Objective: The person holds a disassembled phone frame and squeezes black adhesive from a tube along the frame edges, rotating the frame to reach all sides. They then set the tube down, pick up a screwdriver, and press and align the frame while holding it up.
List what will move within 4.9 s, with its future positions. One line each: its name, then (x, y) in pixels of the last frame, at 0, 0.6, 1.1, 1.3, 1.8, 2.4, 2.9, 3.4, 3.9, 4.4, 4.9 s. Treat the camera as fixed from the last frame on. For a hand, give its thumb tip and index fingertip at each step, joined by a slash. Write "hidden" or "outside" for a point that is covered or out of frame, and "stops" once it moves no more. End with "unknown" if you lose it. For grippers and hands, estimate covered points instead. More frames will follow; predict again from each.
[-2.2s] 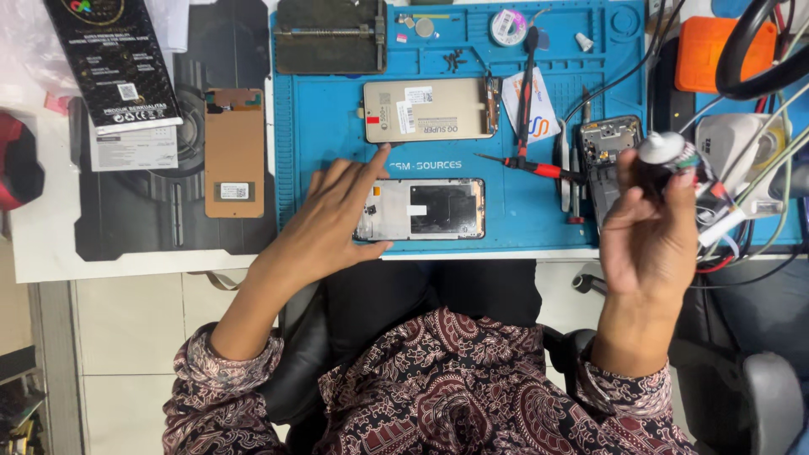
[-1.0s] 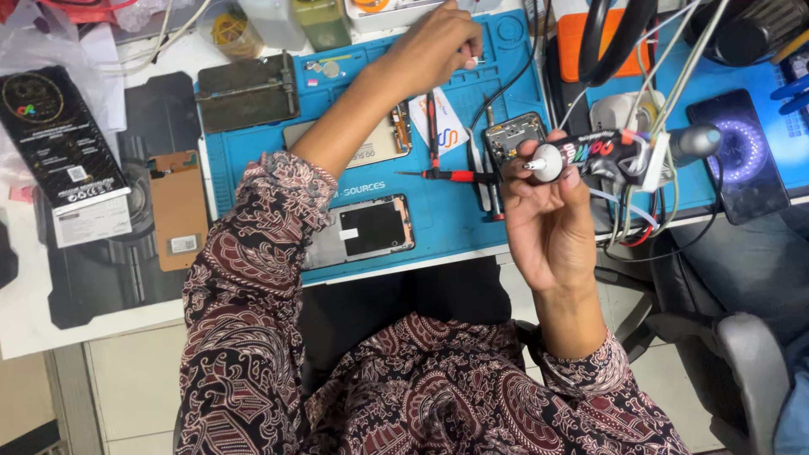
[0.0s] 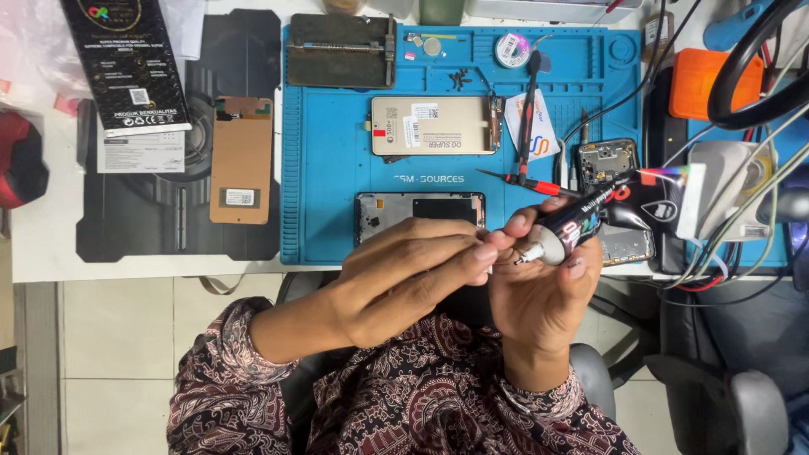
black adhesive tube: (609, 210) (605, 215) (633, 254) (610, 269) (577, 274) (591, 260) (591, 255) (601, 242) (602, 232) (592, 252) (589, 252)
small white tube cap: (489, 268) hidden hidden hidden (492, 248) (493, 245) (496, 235) (510, 240) (505, 227) (495, 233) (496, 227)
left hand: (485, 275)/(495, 243) (481, 277)/(485, 245) (474, 272)/(483, 238) (470, 269)/(481, 239) (477, 259)/(494, 234) (466, 285)/(481, 209) (481, 258)/(487, 207) (480, 258)/(496, 238) (469, 237)/(483, 212) (496, 248)/(503, 229) (492, 244)/(491, 225)
right hand: (581, 261)/(549, 216) (573, 266)/(545, 221) (546, 280)/(553, 233) (516, 281)/(543, 236) (502, 271)/(529, 239) (520, 262)/(552, 238) (524, 258)/(555, 230) (535, 258)/(554, 228) (523, 244)/(546, 211) (514, 253)/(546, 224) (512, 241)/(540, 213)

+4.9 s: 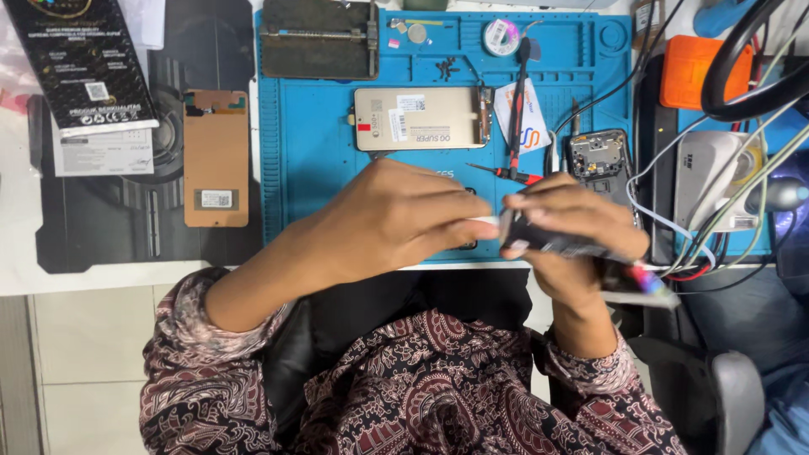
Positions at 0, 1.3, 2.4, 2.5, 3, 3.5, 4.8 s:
black adhesive tube: (582, 249) (621, 50) (609, 56) stops
small white tube cap: (487, 224) (533, 113) (595, 113) stops
silver and black phone frame: (412, 215) (412, 215) (456, 208) (465, 201) (447, 148) (461, 133) (492, 153)
left hand: (483, 240)/(481, 221) (434, 215)/(437, 132) (455, 259)/(419, 150) (466, 253)/(438, 148) (354, 106)/(446, 36) (382, 75)/(511, 44) (417, 107)/(532, 77)
right hand: (503, 236)/(531, 208) (573, 82)/(680, 16) (591, 116)/(589, 120) (586, 132)/(582, 140) (599, 202)/(585, 214) (541, 224)/(550, 228) (552, 256)/(562, 249)

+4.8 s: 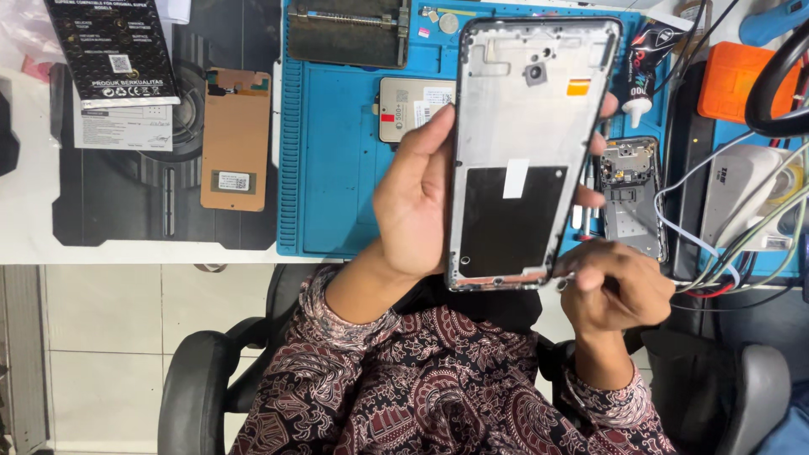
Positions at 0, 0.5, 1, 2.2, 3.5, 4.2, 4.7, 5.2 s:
silver and black phone frame: (526, 155) (481, 149) (460, 165) (455, 333) (506, 322) (501, 329) (499, 326) (507, 343)
left hand: (446, 100)/(568, 77) (407, 134)/(518, 113) (359, 187)/(435, 44) (439, 232)/(490, 306) (454, 308)/(534, 279) (445, 292)/(537, 307) (442, 283)/(537, 301) (445, 301)/(542, 333)
right hand: (569, 262)/(579, 255) (541, 241)/(569, 246) (519, 307)/(585, 269) (573, 351)/(601, 193) (545, 396)/(535, 235) (735, 404)/(603, 184) (649, 417)/(576, 218) (633, 419)/(555, 223)

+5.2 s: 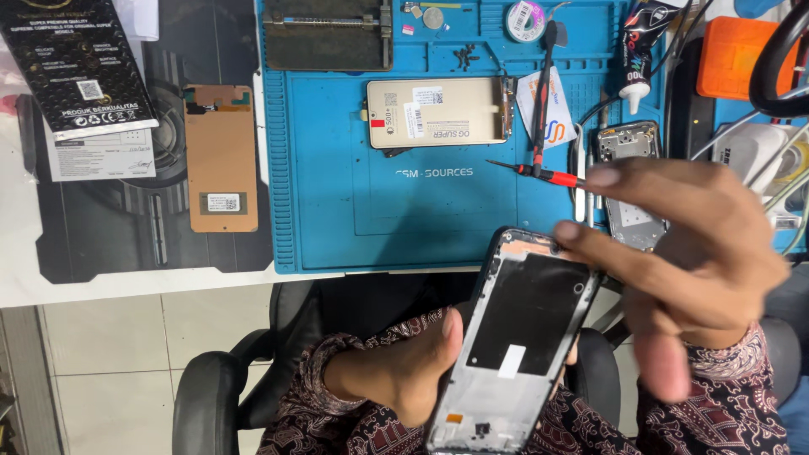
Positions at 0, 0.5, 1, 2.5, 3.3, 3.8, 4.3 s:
silver and black phone frame: (517, 344) (526, 365) (520, 356) (494, 326) (497, 316) (492, 303) (473, 208)
left hand: (451, 307)/(551, 329) (413, 331)/(518, 363) (428, 329)/(544, 355) (422, 292)/(535, 302) (440, 299)/(487, 225) (432, 289)/(478, 207) (414, 191)/(443, 116)
right hand: (657, 426)/(558, 222) (721, 418)/(575, 232) outside/(566, 245) (630, 392)/(578, 230) (616, 391)/(564, 249) (603, 378)/(563, 234) (557, 298)/(531, 167)

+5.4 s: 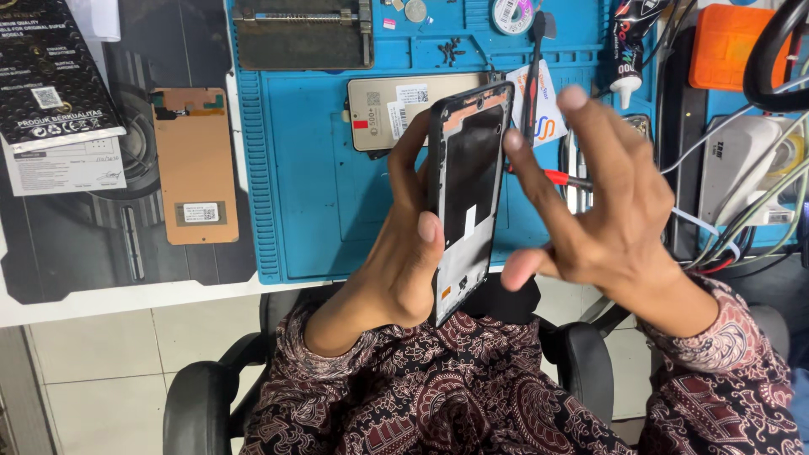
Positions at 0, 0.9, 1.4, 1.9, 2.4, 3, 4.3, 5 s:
silver and black phone frame: (469, 205) (468, 213) (472, 236) (470, 231) (447, 218) (440, 206) (403, 180) (394, 215)
left hand: (428, 214)/(416, 126) (431, 239)/(419, 137) (440, 272)/(425, 148) (428, 264)/(418, 150) (408, 228)/(409, 133) (390, 213)/(401, 121) (326, 192)/(433, 162) (327, 300)/(428, 174)
right hand: (492, 277)/(512, 134) (509, 362)/(511, 212) (503, 316)/(523, 161) (550, 386)/(530, 205) (508, 387)/(503, 254) (499, 385)/(495, 247) (595, 427)/(518, 275) (555, 398)/(523, 275)

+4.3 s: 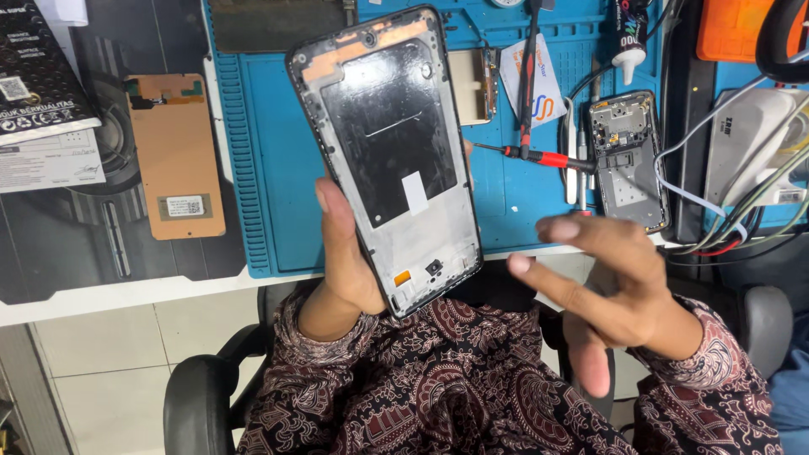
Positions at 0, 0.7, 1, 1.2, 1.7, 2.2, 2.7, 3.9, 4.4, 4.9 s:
silver and black phone frame: (394, 167) (384, 204) (394, 217) (401, 224) (393, 217) (358, 192) (348, 184) (292, 142) (359, 115) (332, 294)
red and black screwdriver: (536, 155) (536, 155) (536, 155) (536, 155) (536, 155) (536, 155) (536, 155) (539, 156) (581, 201) (471, 235)
left hand: (315, 182)/(426, 147) (315, 295)/(420, 160) (340, 328)/(350, 121) (347, 339)/(337, 127) (345, 326)/(332, 128) (276, 272)/(400, 136) (260, 257)/(395, 141) (210, 219)/(310, 84) (301, 191)/(347, 58) (343, 358)/(315, 209)
right hand: (595, 415)/(516, 262) (554, 386)/(522, 262) (521, 375)/(500, 252) (531, 384)/(503, 256) (659, 340)/(544, 248) (547, 402)/(486, 290) (497, 400)/(470, 292) (561, 160)/(573, 132) (575, 215)/(606, 153) (496, 259)/(566, 197)

